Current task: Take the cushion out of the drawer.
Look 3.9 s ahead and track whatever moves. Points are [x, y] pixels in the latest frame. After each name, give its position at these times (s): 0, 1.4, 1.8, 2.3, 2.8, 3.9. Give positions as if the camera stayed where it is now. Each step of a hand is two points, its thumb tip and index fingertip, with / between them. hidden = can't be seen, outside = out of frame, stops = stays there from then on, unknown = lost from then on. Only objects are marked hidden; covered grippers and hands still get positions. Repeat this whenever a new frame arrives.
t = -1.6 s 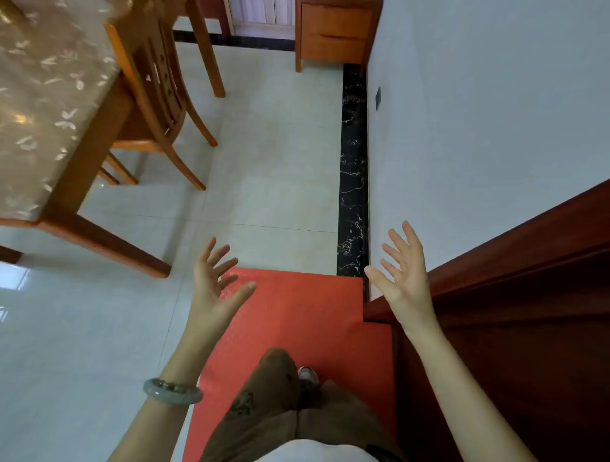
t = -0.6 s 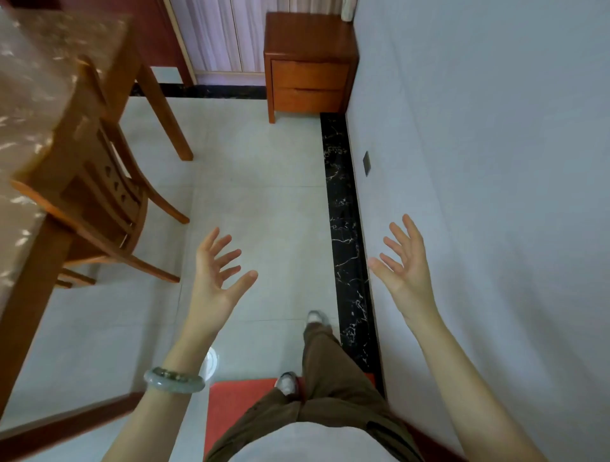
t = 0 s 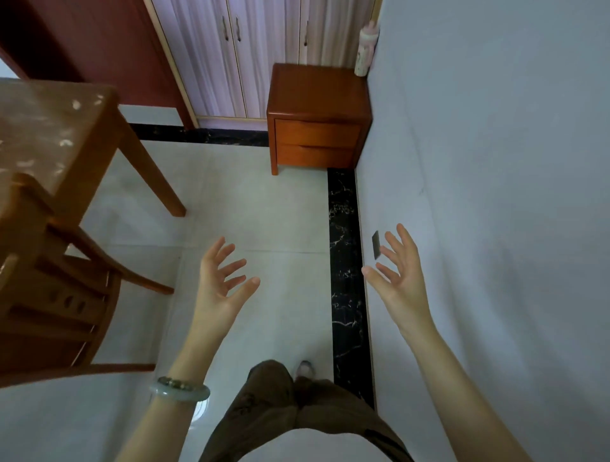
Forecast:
left hand: [261, 278]/[227, 237] [301, 40]/[285, 26] [310, 45]/[296, 30] [295, 116]/[283, 110] [297, 138]/[290, 128] [301, 152]/[304, 152]
right hand: [363, 270]/[395, 226] [355, 40]/[372, 24] [352, 49]/[365, 36] [338, 113]/[346, 100] [330, 138]/[336, 125] [327, 159]/[328, 156]

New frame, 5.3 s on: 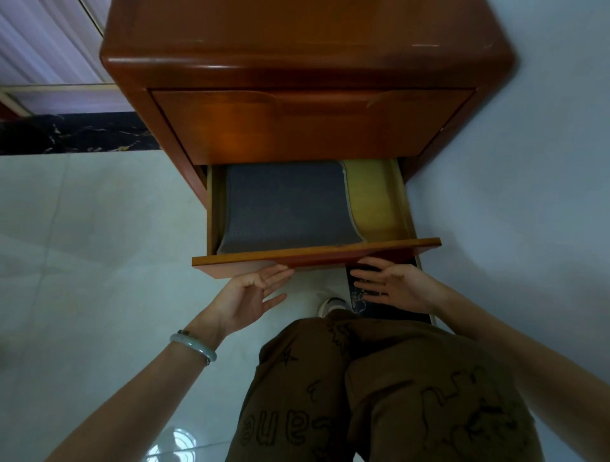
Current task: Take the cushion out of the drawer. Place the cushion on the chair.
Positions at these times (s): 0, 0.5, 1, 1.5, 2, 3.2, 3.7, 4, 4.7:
gray square cushion: [286, 208] [286, 208] [292, 208] [313, 208] [318, 212] hidden hidden hidden hidden
left hand: [272, 288]/[290, 269] [247, 199]/[261, 197] [258, 223]/[238, 216] [274, 217]/[259, 214] [260, 205]/[253, 213] unknown
right hand: [373, 276]/[356, 264] [361, 203]/[349, 199] [347, 222]/[350, 213] [374, 224]/[372, 217] [370, 199]/[379, 201] unknown

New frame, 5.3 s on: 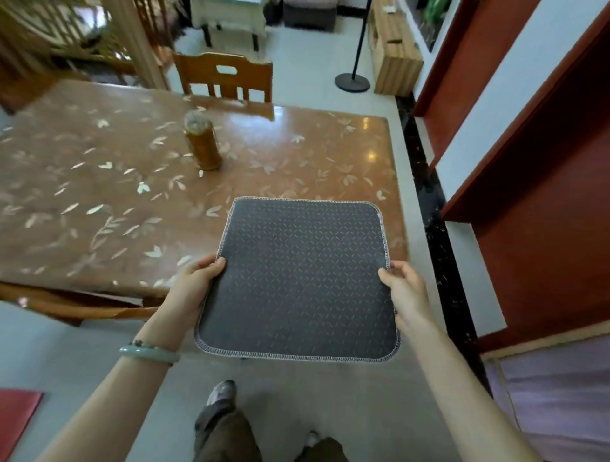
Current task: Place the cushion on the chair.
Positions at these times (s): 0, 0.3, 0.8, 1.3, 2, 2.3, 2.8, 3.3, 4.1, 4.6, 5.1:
gray square cushion: [302, 276] [241, 241] [186, 232] [194, 248] [190, 261] [189, 262] [191, 271] [194, 268] [187, 257] [190, 257] [196, 252]
left hand: [226, 262]/[235, 259] [144, 219]/[155, 216] [92, 199]/[96, 198] [122, 219]/[124, 218] [117, 234]/[117, 230] [142, 208]/[142, 191] [170, 206]/[173, 193] [151, 204]/[145, 190] [140, 278]/[154, 250] [145, 282]/[157, 254] [133, 245]/[145, 234]
right hand: [378, 271]/[379, 266] [288, 227]/[289, 224] [211, 211]/[210, 207] [219, 229]/[223, 228] [212, 242]/[219, 243] [190, 207]/[206, 194] [173, 208]/[185, 195] [203, 213]/[224, 200] [160, 273]/[179, 248] [151, 280]/[173, 254] [141, 245]/[156, 232]

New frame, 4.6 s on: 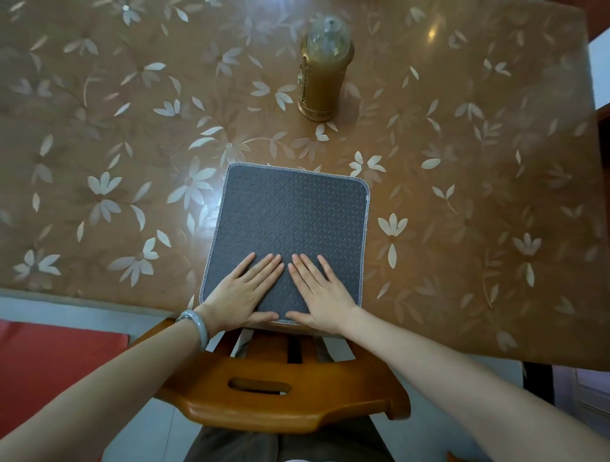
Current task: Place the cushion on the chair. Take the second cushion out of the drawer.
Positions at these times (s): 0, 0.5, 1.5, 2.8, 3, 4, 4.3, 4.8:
left hand: [278, 314]/[276, 266] [268, 280]/[267, 249] outside outside outside outside outside outside
right hand: [287, 313]/[296, 266] [285, 287]/[290, 254] outside outside outside outside outside outside

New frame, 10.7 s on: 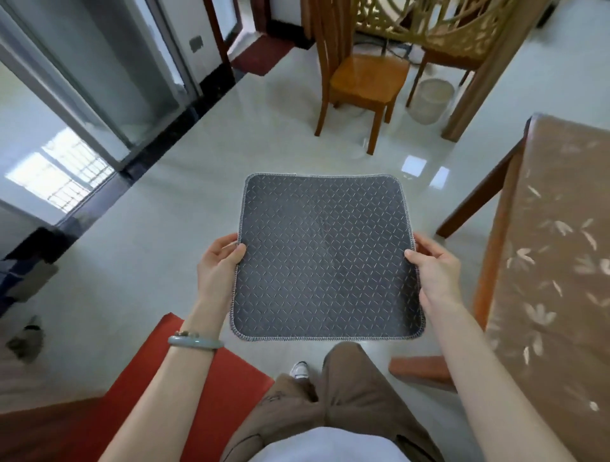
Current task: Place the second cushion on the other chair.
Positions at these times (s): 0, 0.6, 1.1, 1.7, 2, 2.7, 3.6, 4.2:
gray square cushion: [326, 255] [400, 125] [448, 62] [510, 14] [563, 5] outside outside outside
left hand: [245, 248]/[242, 239] [342, 108]/[343, 99] [401, 43]/[399, 42] outside outside outside outside outside
right hand: [405, 256]/[411, 235] [462, 138]/[472, 121] [503, 74]/[516, 65] [558, 32]/[572, 25] [606, 25]/outside outside outside outside

